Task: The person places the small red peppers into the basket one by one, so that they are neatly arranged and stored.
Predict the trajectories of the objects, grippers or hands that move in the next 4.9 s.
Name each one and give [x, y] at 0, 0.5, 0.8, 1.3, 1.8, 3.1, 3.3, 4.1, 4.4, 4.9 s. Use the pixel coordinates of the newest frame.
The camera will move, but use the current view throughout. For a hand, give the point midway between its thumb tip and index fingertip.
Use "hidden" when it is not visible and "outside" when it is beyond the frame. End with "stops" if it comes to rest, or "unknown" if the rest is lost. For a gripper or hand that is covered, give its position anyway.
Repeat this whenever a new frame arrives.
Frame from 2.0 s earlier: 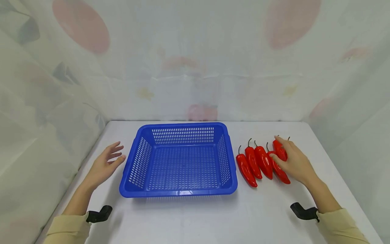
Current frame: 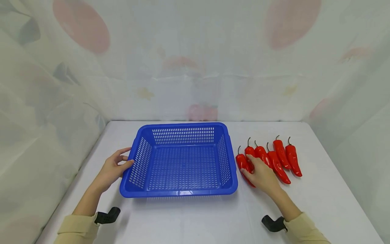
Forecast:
small red pepper: [245, 169] [244, 169] [244, 169] [243, 169] [243, 163] [243, 145] [240, 143] [220, 140] [211, 140] [198, 141]
right hand: [241, 164] [240, 166] [239, 166] [238, 166] [239, 162] [239, 141] [236, 137] [216, 131] [207, 131] [192, 133]

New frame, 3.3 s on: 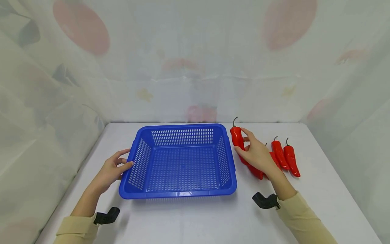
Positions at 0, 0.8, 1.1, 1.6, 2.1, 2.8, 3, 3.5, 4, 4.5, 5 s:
small red pepper: [239, 144] [219, 141] [210, 141] [197, 142] [187, 143] [174, 148] [170, 150] [165, 155] [163, 163] [159, 165] [154, 170]
right hand: [235, 138] [215, 133] [206, 132] [192, 134] [181, 135] [167, 140] [163, 142] [159, 146] [157, 155] [154, 158] [150, 163]

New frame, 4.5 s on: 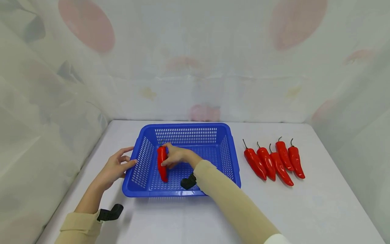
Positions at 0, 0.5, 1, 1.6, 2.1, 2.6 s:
small red pepper: [162, 163] [157, 169] [156, 171] stops
right hand: [157, 157] [153, 161] [153, 165] [152, 164] [154, 160] unknown

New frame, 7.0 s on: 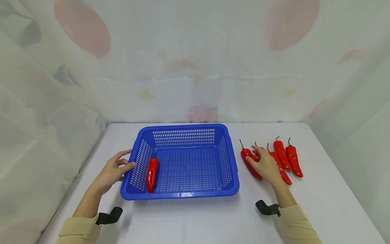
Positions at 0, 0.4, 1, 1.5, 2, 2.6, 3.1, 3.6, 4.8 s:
small red pepper: [250, 164] [248, 164] [247, 165] [247, 165] [246, 164] [246, 160] [246, 153] [246, 144] [230, 135]
right hand: [247, 153] [244, 153] [243, 155] [242, 156] [242, 155] [242, 150] [240, 143] [241, 133] [224, 123]

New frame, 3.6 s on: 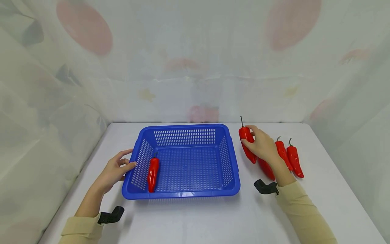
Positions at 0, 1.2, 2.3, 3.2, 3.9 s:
small red pepper: [247, 144] [231, 135] [207, 137] [188, 143] [177, 150]
right hand: [242, 134] [225, 123] [202, 127] [182, 133] [172, 141]

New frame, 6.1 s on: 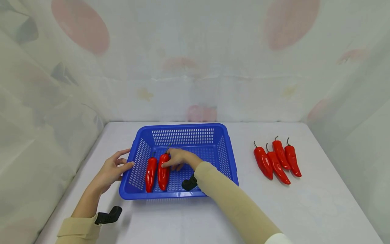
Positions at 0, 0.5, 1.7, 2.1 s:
right hand: [159, 161] [158, 164] [161, 159] [165, 152]

